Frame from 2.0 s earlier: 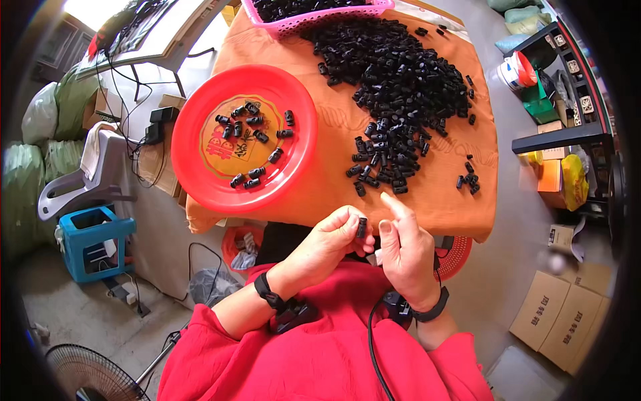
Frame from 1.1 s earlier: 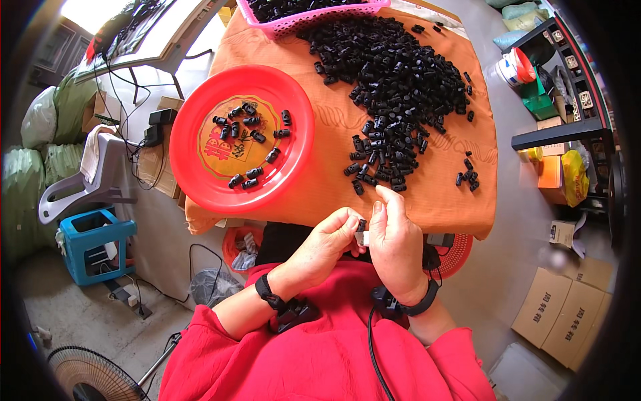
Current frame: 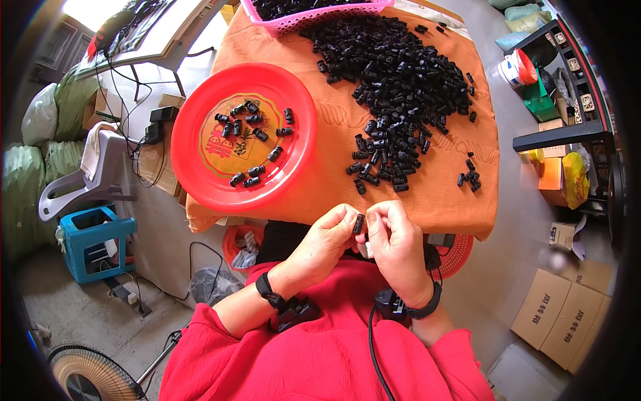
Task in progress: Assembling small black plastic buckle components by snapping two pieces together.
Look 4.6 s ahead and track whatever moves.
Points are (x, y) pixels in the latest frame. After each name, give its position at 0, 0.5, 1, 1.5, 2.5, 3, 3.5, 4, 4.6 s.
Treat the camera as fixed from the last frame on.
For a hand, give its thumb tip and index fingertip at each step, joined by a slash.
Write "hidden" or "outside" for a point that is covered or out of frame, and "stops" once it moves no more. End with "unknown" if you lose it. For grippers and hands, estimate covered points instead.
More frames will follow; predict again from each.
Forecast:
black plastic buckle piece: (359, 225) (368, 218) (380, 211) (376, 215) (377, 211) (382, 210) (383, 213) (375, 214) (376, 216)
small flat metal blade: (366, 250) (383, 252) (390, 247) (389, 247) (386, 251) (390, 249) (392, 247) (392, 243) (379, 229)
left hand: (355, 215)/(362, 225) (363, 203)/(370, 218) (376, 198)/(378, 209) (376, 200)/(376, 213) (363, 198)/(377, 202) (369, 210)/(383, 205) (372, 213)/(386, 212) (369, 210)/(376, 215) (369, 214)/(376, 216)
right hand: (370, 216)/(373, 215) (381, 215)/(379, 209) (382, 216)/(383, 204) (383, 215)/(384, 208) (378, 224)/(388, 215) (390, 216)/(389, 198) (394, 215)/(390, 196) (398, 208)/(394, 196) (392, 196)/(393, 186)

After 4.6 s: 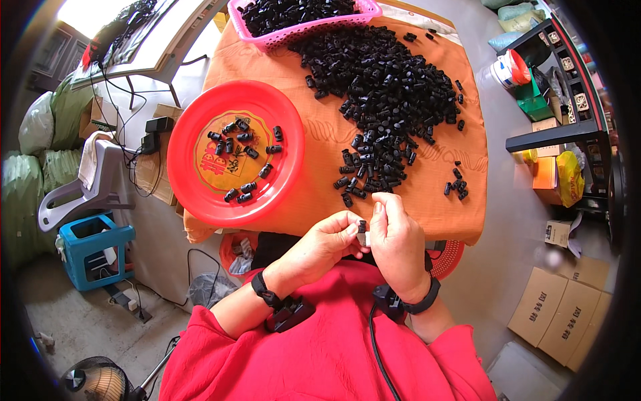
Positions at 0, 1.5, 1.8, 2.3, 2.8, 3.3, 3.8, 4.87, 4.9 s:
black plastic buckle piece: (362, 229) (357, 227) (355, 227) (355, 228) (354, 228) (355, 232) (347, 232) (362, 213) (362, 213)
small flat metal blade: (366, 240) (361, 237) (360, 237) (359, 236) (370, 239) (367, 257) (375, 251) (385, 247) (384, 248)
left hand: (355, 227)/(363, 228) (352, 228)/(359, 229) (350, 227)/(355, 227) (352, 227)/(355, 228) (350, 224)/(355, 228) (350, 224)/(356, 229) (339, 224)/(350, 227) (356, 206)/(368, 212) (355, 206)/(368, 213)
right hand: (377, 209)/(379, 199) (378, 210)/(377, 200) (378, 210)/(378, 198) (375, 211)/(376, 198) (382, 209)/(382, 199) (359, 228)/(359, 223) (375, 216)/(373, 216) (386, 213)/(383, 211) (385, 214)/(382, 211)

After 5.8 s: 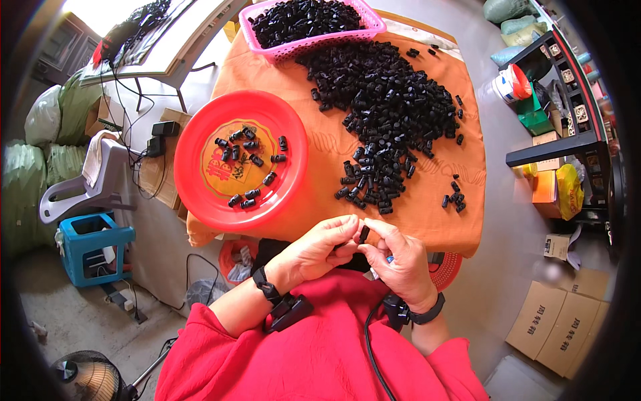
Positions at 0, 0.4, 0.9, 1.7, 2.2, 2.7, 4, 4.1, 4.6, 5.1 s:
black plastic buckle piece: (364, 235) (362, 236) (362, 236) (362, 236) (359, 235) (357, 234) (356, 236) (356, 236) (354, 240) (351, 240)
small flat metal blade: (377, 272) (376, 274) (371, 249) (363, 245) (360, 244) (357, 244) (356, 245) (356, 245) (361, 240) (360, 257)
right hand: (366, 252)/(368, 221) (365, 250)/(368, 221) (379, 225)/(379, 209) (377, 218)/(377, 206) (375, 219)/(375, 207) (369, 221)/(371, 209) (368, 222)/(370, 211) (368, 223)/(369, 212) (374, 221)/(376, 208) (362, 231)/(364, 228)

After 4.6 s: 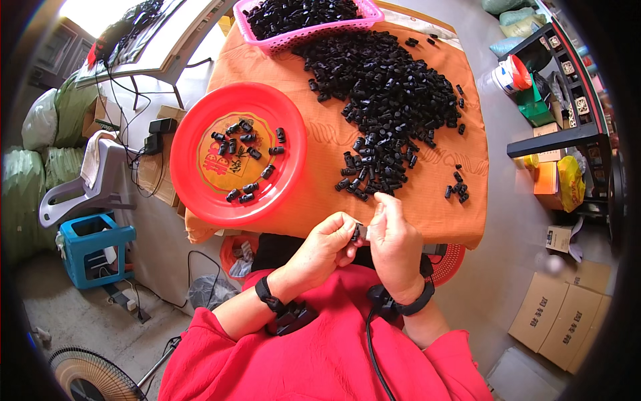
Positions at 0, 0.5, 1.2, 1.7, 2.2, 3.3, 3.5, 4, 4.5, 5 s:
small flat metal blade: (364, 233) (363, 250) (364, 252) (360, 239) (359, 238) (368, 237) (360, 250) (358, 254) stops
right hand: (376, 212)/(378, 200) (364, 224)/(366, 220) (367, 220)/(367, 222) (370, 211)/(372, 211) (371, 212)/(373, 210) (379, 209)/(378, 206) (359, 221)/(362, 219) (359, 223)/(360, 226) (363, 221)/(362, 224) (358, 228)/(363, 227)

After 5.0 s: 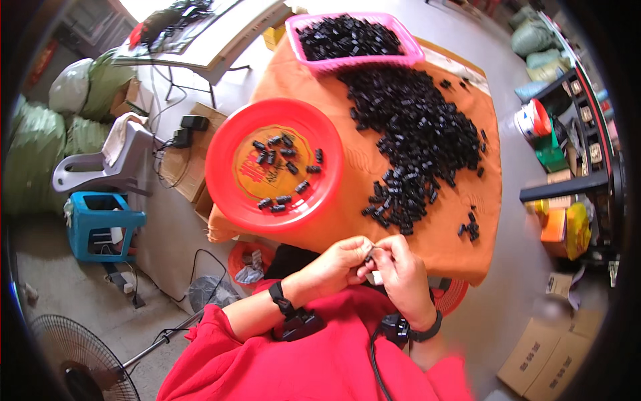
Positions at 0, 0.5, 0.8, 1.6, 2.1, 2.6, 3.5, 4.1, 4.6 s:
black plastic buckle piece: (369, 260) hidden hidden (250, 173) stops
small flat metal blade: (376, 278) (389, 270) (399, 269) (406, 269) (419, 260) (401, 260) (423, 245) (416, 254) (412, 258)
black plastic buckle piece: hidden hidden hidden hidden hidden hidden (377, 236) (381, 243) (384, 250)
left hand: (371, 247)/(370, 256) (340, 207)/(340, 213) (275, 165)/(273, 156) (395, 210)/(404, 186) (388, 204)/(394, 186) (376, 187)/(383, 181) (376, 230)/(381, 235) (375, 241)/(390, 234) (375, 242)/(386, 238)
right hand: (376, 252)/(380, 252) (393, 244)/(389, 246) (405, 244)/(401, 245) (414, 245)/(410, 246) (426, 236)/(416, 239) (382, 258)/(390, 238) (408, 240)/(406, 232) (404, 250)/(402, 239) (398, 256)/(398, 238)

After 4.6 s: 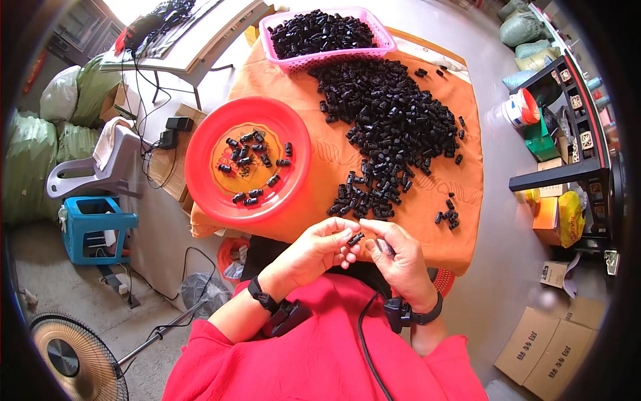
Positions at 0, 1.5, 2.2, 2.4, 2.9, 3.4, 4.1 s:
small flat metal blade: (385, 247) (379, 254) (375, 253) (379, 250) (367, 253) (356, 256) (353, 252)
black plastic buckle piece: (356, 239) (355, 248) (351, 254) (352, 251) (350, 246) stops
left hand: (345, 231)/(359, 227) (351, 240)/(355, 246) (351, 240)/(357, 247) (351, 239)/(357, 248) (347, 234)/(355, 246) stops
right hand: (370, 244)/(368, 227) (357, 254)/(360, 239) (357, 249)/(361, 242) (358, 247)/(364, 240) (366, 243)/(370, 248) (367, 239)/(369, 221) (366, 236)/(368, 221)

